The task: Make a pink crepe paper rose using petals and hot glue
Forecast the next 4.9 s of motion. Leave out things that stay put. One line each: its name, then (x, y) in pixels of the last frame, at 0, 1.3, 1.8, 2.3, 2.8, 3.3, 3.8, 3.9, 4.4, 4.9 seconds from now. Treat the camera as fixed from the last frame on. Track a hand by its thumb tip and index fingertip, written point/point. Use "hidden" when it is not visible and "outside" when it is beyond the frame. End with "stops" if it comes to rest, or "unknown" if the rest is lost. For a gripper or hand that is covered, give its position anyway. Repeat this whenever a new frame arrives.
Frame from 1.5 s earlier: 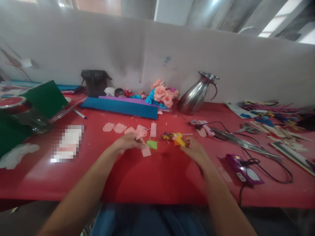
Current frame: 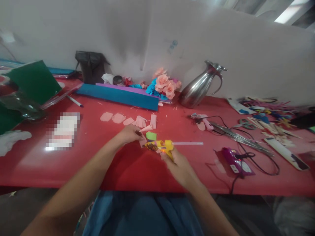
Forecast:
yellow hot glue gun: (166, 147) (168, 145) (164, 147) (166, 146) (170, 145) (181, 129) (184, 130) stops
pink crepe paper rosebud: (147, 128) (148, 131) (148, 130) (148, 130) (148, 131) (144, 123) (142, 121) (146, 115) (145, 114) (146, 112)
pink crepe paper petal: (143, 142) (143, 143) (143, 142) (143, 141) (143, 142) (147, 132) (148, 125) (153, 118) (159, 112) (158, 112)
left hand: (143, 139)/(144, 139) (142, 141)/(138, 140) (143, 142)/(142, 141) (143, 142)/(142, 141) (142, 141)/(140, 140) (146, 131)/(144, 130) (148, 127)/(145, 124) (147, 124)/(145, 122) (144, 118)/(147, 121) (146, 119)/(148, 121)
right hand: (163, 151)/(161, 146) (165, 150)/(164, 145) (161, 151)/(162, 148) (163, 151)/(163, 148) (166, 149)/(166, 147) (181, 127)/(182, 130) (151, 122)/(149, 127) (156, 117)/(153, 120) (164, 111)/(159, 114) (162, 112)/(157, 114)

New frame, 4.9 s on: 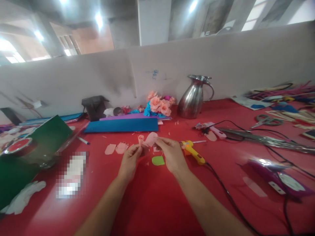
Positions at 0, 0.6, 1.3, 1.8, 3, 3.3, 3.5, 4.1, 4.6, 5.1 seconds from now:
pink crepe paper rosebud: (141, 140) (142, 143) (142, 144) (144, 144) (144, 143) (146, 142) (148, 143) (147, 144) (149, 144) (151, 146)
pink crepe paper petal: (152, 138) (150, 139) (150, 140) (148, 141) (145, 140) hidden hidden hidden hidden hidden
left hand: (142, 146)/(146, 148) (144, 148)/(147, 148) (144, 149)/(148, 148) (145, 150)/(148, 147) (144, 148)/(148, 148) (146, 149)/(150, 147) (145, 149)/(150, 148) (145, 149)/(150, 149) (146, 150)/(151, 150) (147, 152)/(152, 151)
right hand: (154, 138)/(152, 140) (153, 139)/(151, 143) (151, 140)/(148, 141) (149, 141)/(145, 145) (147, 146)/(143, 146) (144, 149)/(142, 149) (145, 150)/(143, 149) (155, 143)/(152, 135) (144, 151)/(145, 148) (145, 153)/(146, 151)

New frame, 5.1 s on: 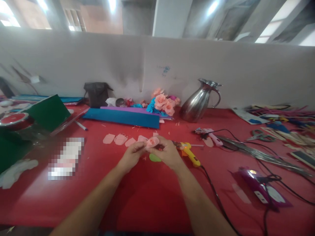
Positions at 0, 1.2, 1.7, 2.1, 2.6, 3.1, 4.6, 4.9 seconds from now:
left hand: (149, 147)/(153, 147) (146, 144)/(150, 147) (147, 145)/(149, 148) (147, 145)/(148, 149) (147, 145)/(148, 149) (148, 147)/(150, 151) (145, 144)/(146, 144) (145, 143)/(146, 143)
right hand: (147, 148)/(148, 146) (161, 139)/(158, 133) (148, 144)/(148, 145) (149, 145)/(149, 146) (148, 144)/(150, 147) (149, 147)/(150, 147) (151, 142)/(151, 144) (152, 142)/(151, 145)

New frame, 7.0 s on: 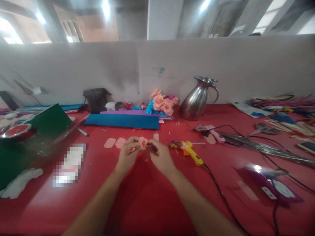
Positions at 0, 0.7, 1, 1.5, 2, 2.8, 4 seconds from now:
pink crepe paper rosebud: (143, 142) (139, 136) (119, 128) (110, 135) (113, 135) (117, 134) (138, 146)
pink crepe paper petal: hidden hidden hidden hidden hidden (129, 142) (144, 159)
left hand: (145, 146)/(147, 148) (141, 143)/(141, 145) (123, 135)/(122, 141) (120, 132)/(120, 132) (122, 133)/(121, 134) (123, 135)/(124, 139) (140, 157)/(141, 155)
right hand: (147, 146)/(144, 146) (173, 135)/(170, 134) (152, 150)/(147, 150) (132, 144)/(131, 146) (134, 145)/(133, 144) (135, 142)/(133, 142) (156, 153)/(155, 147)

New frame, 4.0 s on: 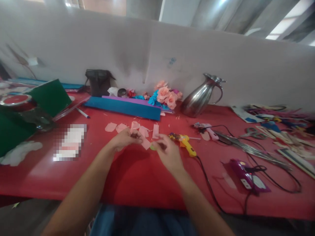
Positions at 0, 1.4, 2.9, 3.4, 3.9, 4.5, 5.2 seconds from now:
yellow hot glue gun: (185, 141) (169, 163) (169, 163) (180, 143) (183, 136) stops
pink crepe paper rosebud: (141, 132) (145, 138) (147, 140) (143, 134) (138, 127) (140, 119) (146, 124)
pink crepe paper petal: (146, 144) (143, 156) (143, 156) (144, 152) (146, 138) (155, 126) (153, 126)
left hand: (143, 142)/(143, 140) (142, 153)/(143, 151) (141, 155)/(143, 152) (142, 149)/(142, 147) (143, 137)/(140, 137) (140, 125)/(142, 130) (149, 131)/(149, 134)
right hand: (157, 141)/(157, 136) (165, 170)/(164, 174) (165, 169)/(164, 169) (177, 146)/(178, 152) (152, 134)/(149, 134) (158, 124)/(154, 124) (156, 125)/(151, 126)

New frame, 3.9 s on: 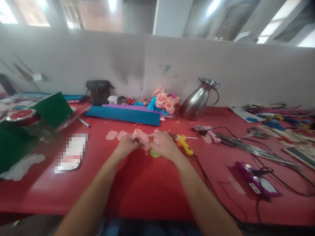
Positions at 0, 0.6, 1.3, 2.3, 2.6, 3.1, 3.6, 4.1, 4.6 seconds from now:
pink crepe paper rosebud: (138, 134) (140, 126) (145, 131) (144, 130) (143, 131) (144, 132) (150, 136) (146, 134) (146, 134)
pink crepe paper petal: (146, 145) (154, 133) (152, 133) (152, 133) (151, 133) (149, 135) (153, 140) (150, 136) (150, 136)
left hand: (143, 144)/(140, 145) (140, 133)/(142, 137) (149, 138)/(149, 141) (148, 138)/(147, 142) (148, 138)/(147, 141) (150, 139)/(151, 142) (152, 141)/(155, 142) (149, 139)/(151, 139) (148, 138)/(151, 139)
right hand: (152, 141)/(149, 140) (157, 131)/(154, 131) (156, 132)/(150, 133) (155, 135)/(153, 130) (153, 135)/(152, 133) (160, 131)/(157, 130) (155, 135)/(153, 137) (159, 131)/(155, 131) (150, 137)/(146, 138)

